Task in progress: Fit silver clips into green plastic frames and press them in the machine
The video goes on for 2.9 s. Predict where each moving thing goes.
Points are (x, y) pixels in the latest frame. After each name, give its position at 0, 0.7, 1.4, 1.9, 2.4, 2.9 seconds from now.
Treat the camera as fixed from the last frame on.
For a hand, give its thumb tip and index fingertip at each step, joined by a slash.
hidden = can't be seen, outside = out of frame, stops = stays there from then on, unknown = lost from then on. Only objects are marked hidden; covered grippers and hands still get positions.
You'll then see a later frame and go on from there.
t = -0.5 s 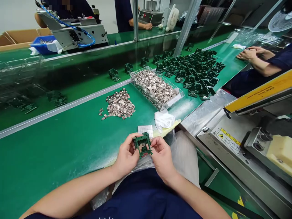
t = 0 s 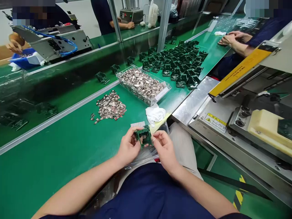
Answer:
green plastic frame: (144, 136) (145, 120) (143, 120) (149, 124) (151, 127) outside
green plastic frame: (286, 129) (286, 129) (286, 129) (286, 129) (286, 129) outside
silver gridded sheet: (138, 127) (142, 138) stops
left hand: (145, 138)/(141, 129) (144, 123)/(143, 115) (145, 121)/(142, 116) (147, 128)/(146, 119) (151, 129)/(150, 120) outside
right hand: (152, 137)/(155, 137) (146, 144)/(143, 151) (156, 139)/(154, 141) (148, 125)/(148, 128) (156, 127)/(158, 121) outside

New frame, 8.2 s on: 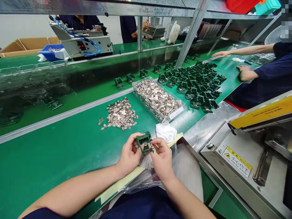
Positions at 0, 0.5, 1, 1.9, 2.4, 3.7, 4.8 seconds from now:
green plastic frame: (145, 143) (146, 147) (153, 140) (153, 138) (154, 141) hidden hidden
left hand: (145, 144)/(143, 136) (147, 147)/(144, 140) (155, 143)/(151, 134) (154, 141)/(150, 132) (153, 144)/(152, 135) outside unknown
right hand: (148, 144)/(151, 145) (150, 146)/(153, 149) (162, 160)/(159, 163) (156, 167)/(157, 175) (159, 145)/(155, 146) unknown

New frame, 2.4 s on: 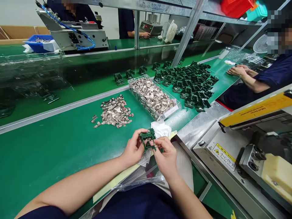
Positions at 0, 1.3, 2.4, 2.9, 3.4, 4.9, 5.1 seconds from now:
green plastic frame: hidden outside hidden (145, 89) (103, 81) (111, 81) (111, 81)
green plastic frame: (148, 139) outside hidden hidden hidden hidden hidden
green plastic frame: hidden hidden hidden (52, 90) (52, 90) (56, 95) (99, 116)
small silver clip: hidden hidden hidden hidden hidden (147, 131) (152, 136)
left hand: (147, 141)/(147, 132) outside unknown
right hand: (153, 142)/(150, 143) outside unknown

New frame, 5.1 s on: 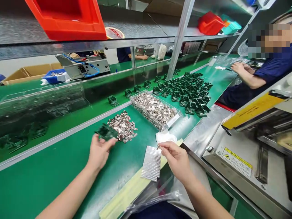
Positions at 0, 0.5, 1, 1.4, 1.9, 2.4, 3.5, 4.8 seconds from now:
green plastic frame: (107, 133) (159, 156) (159, 156) (158, 157) (159, 158) (157, 156) (151, 151) (152, 153)
small silver clip: (158, 147) (165, 162) hidden hidden hidden hidden hidden hidden
left hand: (115, 138)/(103, 133) (160, 164)/(155, 150) (157, 161)/(156, 150) (156, 161)/(154, 151) (157, 161)/(155, 152) (157, 159)/(154, 150) (153, 154)/(147, 145) (151, 155)/(150, 147)
right hand: (160, 147)/(157, 147) (166, 160)/(169, 155) (160, 158)/(166, 154) (161, 157)/(163, 154) (160, 156)/(163, 153) (159, 155)/(162, 152) (159, 174)/(156, 180) (162, 157)/(156, 156)

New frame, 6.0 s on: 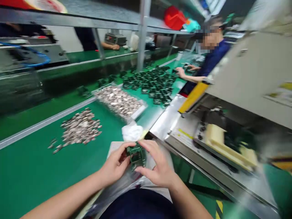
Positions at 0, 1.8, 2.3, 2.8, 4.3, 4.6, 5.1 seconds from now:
green plastic frame: (235, 140) (168, 152) (72, 95) (75, 95) stops
green plastic frame: (137, 156) (243, 144) hidden hidden hidden hidden hidden
green plastic frame: hidden hidden outside outside (19, 183) (30, 174) (57, 162)
left hand: (132, 157)/(135, 145) (167, 159)/(175, 145) (72, 96)/(65, 91) (37, 105)/(23, 101) (39, 186)/(8, 171) (45, 185)/(30, 160) (69, 167)/(59, 154)

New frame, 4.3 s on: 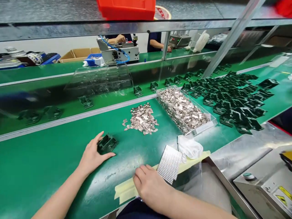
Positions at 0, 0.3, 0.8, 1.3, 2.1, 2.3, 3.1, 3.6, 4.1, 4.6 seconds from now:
green plastic frame: (107, 144) (113, 142) (133, 146) (164, 160) (165, 163) (165, 164) (180, 173) (186, 155) (182, 153) (183, 157)
silver gridded sheet: (169, 164) (169, 164) (169, 164) (169, 164) (169, 164) (169, 164) (169, 164) (175, 174) stops
left hand: (113, 152)/(103, 132) (116, 154)/(113, 131) (138, 154)/(131, 138) (166, 169)/(163, 153) (163, 164)/(163, 155) (164, 164)/(162, 155) (180, 173)/(174, 159) (185, 157)/(179, 146) (182, 154)/(176, 144) (180, 159)/(178, 148)
right hand: (137, 181)/(137, 180) (135, 198)/(136, 192) (160, 182)/(153, 181) (175, 168)/(173, 166) (169, 166)/(172, 166) (168, 165)/(171, 164) (187, 176)/(190, 178) (178, 180)/(172, 186) (177, 184)/(178, 195) (193, 170)/(189, 170)

